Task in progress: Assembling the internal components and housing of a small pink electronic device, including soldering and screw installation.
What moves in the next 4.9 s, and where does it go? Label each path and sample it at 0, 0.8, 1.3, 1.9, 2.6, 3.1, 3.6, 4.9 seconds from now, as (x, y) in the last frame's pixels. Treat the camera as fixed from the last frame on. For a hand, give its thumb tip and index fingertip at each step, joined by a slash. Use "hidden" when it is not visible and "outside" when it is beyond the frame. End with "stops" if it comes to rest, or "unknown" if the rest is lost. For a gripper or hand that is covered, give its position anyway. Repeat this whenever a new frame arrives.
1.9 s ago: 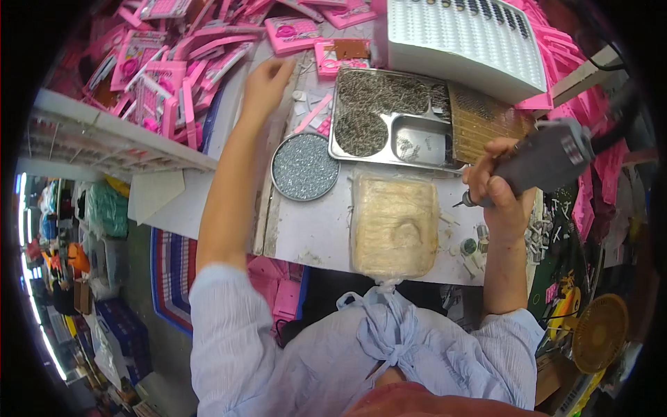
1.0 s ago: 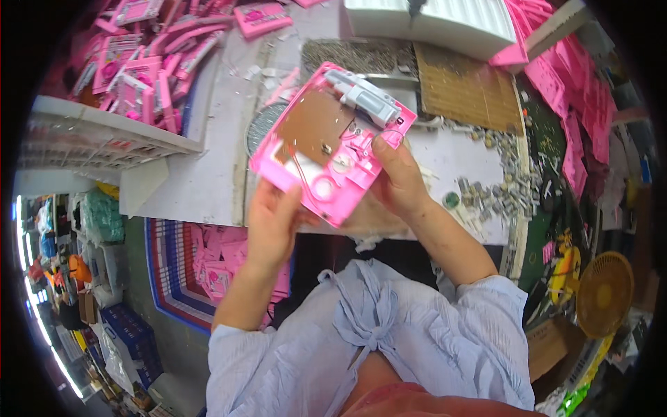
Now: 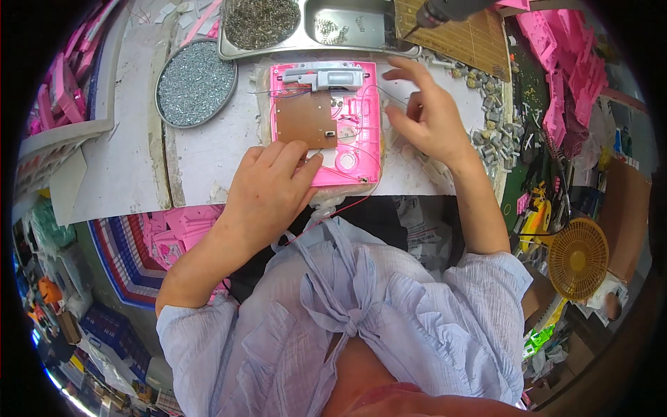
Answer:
pink device housing with circuit board: (325, 123) (323, 121) (321, 126) (325, 127) (327, 125) (330, 119) (325, 131) (312, 133)
left hand: (310, 193)/(322, 158) (346, 193)/(353, 179) (344, 226)/(354, 215) (285, 224)/(284, 216) (290, 205)/(312, 213) (282, 205)/(277, 187) (291, 202)/(287, 192) (282, 203)/(277, 192)
right hand: (393, 109)/(393, 71) (362, 174)/(368, 116) (352, 204)/(340, 170) (356, 183)/(343, 164) (296, 197)/(293, 188) (302, 190)/(298, 177) outside (435, 32)/(436, 10)

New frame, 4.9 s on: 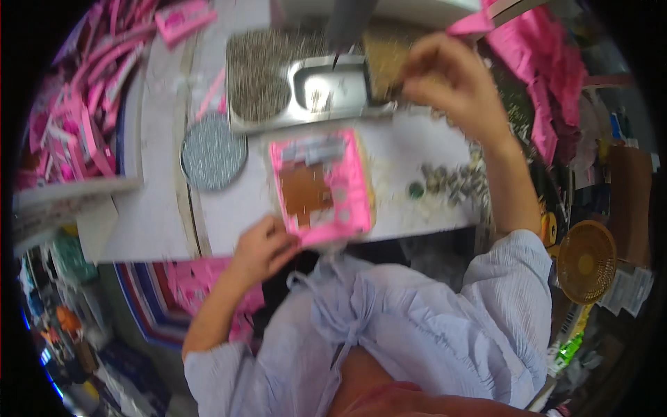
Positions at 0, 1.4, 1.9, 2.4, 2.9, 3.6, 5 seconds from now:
small round black speaker: (395, 92) (348, 215) stops
white plastic latch: hidden hidden hidden hidden (390, 191) (409, 207) (420, 196)
small metal coil spring: hidden hidden hidden hidden (354, 190) (385, 208) (395, 192)
left hand: (298, 250)/(293, 240) (301, 250)/(300, 238) (297, 255)/(295, 240) (343, 83)/(339, 81) (342, 196)/(356, 185) (350, 180)/(346, 170) (351, 186)/(352, 178)
right hand: (406, 88)/(404, 66) (361, 218)/(351, 206) (402, 188)/(394, 180) (419, 176)/(419, 165) (395, 206)/(392, 175) (408, 223)/(406, 198) (417, 209)/(419, 186)

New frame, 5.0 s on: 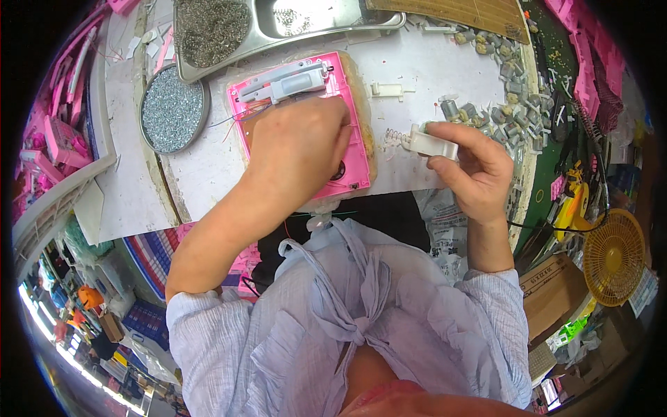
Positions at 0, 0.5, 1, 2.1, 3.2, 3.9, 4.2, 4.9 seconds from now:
white plastic latch: (431, 144) (374, 140) (393, 152) (348, 137) (339, 139) stops
small metal coil spring: (396, 138) (344, 141) (364, 149) (323, 139) (317, 146) stops
small grey metal solenoid: hidden hidden hidden hidden (461, 37) (441, 142) (499, 108) (453, 127)
left hand: (338, 129)/(338, 119) (335, 107)/(328, 100) (336, 114)/(322, 111) (297, 124)/(291, 116) (296, 125)/(292, 123) (450, 143)/(437, 140) (486, 23)/(459, 5) (482, 25)/(463, 17)
right hand: (427, 162)/(431, 130) (384, 156)/(387, 133) (399, 167)/(407, 145) (367, 147)/(361, 129) (472, 49)/(471, 34) (449, 152)/(449, 129) (506, 123)/(511, 100) (456, 143)/(452, 120)

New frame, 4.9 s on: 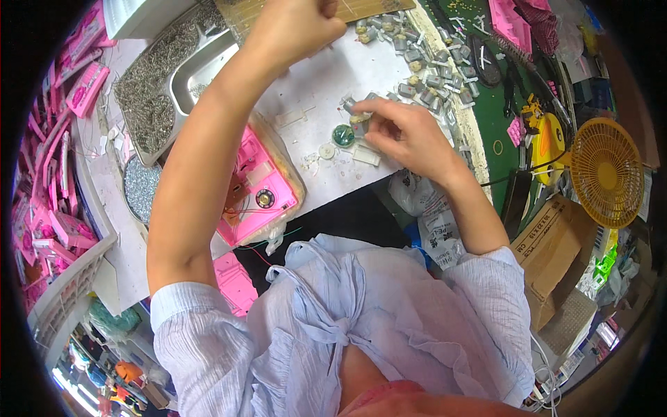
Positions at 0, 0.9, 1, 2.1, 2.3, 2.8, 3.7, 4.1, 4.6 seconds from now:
pink device housing with circuit board: (255, 186) (255, 186) (255, 186) (255, 186) (255, 186) (241, 174) (251, 180) stops
small grey metal solenoid: (361, 122) (283, 188) (281, 188) (275, 217) (279, 210) (293, 156) (256, 152) hidden hidden
left hand: (339, 20)/(323, 22) (282, 211)/(266, 192) (281, 212)/(265, 193) (271, 222)/(259, 217) (264, 219)/(252, 214) (259, 174)/(249, 167) (228, 199)/(222, 201) (226, 199)/(218, 201) (207, 202)/(201, 205)
right hand: (369, 135)/(358, 116) (295, 204)/(272, 171) (293, 204)/(271, 173) (297, 219)/(275, 219) (297, 210)/(279, 209) (303, 162)/(284, 149) (267, 153)/(254, 141) (231, 176)/(214, 177) (203, 183)/(196, 174)

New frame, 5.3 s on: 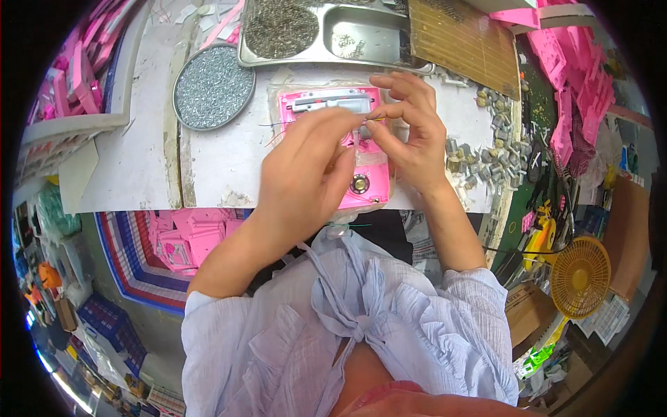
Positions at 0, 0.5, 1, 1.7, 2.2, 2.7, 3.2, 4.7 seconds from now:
black soldering iron: hidden hidden hidden (481, 201) (438, 190) (443, 196) (442, 195) (464, 192)
left hand: (347, 148)/(351, 118) (358, 127)/(361, 117) (355, 136)/(355, 126) stops
right hand: (368, 127)/(372, 117) (396, 129)/(400, 122) (560, 218)/(553, 216) (483, 208)/(487, 186) (420, 184)/(425, 166) (427, 192)/(433, 174) (425, 192)/(431, 174) (453, 191)/(459, 173)

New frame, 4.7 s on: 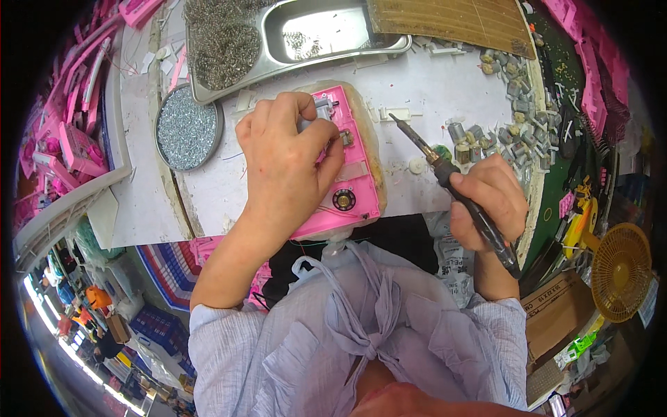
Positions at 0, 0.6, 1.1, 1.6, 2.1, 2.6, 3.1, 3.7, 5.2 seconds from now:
black soldering iron: (465, 198) (457, 189) (454, 188) (437, 208) (434, 207) (433, 211) (443, 214) (445, 216) (327, 109)
left hand: (332, 146)/(328, 139) (293, 165)/(290, 144) (315, 158)/(315, 151) (335, 158)/(333, 150) (333, 160)/(334, 148) (335, 159)/(334, 148) (335, 159)/(333, 151) (336, 159)/(333, 149) (290, 143)/(291, 135)
right hand: (453, 196)/(455, 174) (444, 187)/(446, 163) (439, 184)/(440, 160) (422, 205)/(422, 186) (419, 205)/(418, 187) (419, 207)/(417, 191) (428, 210)/(428, 193) (430, 212)/(429, 194) (299, 130)/(275, 82)

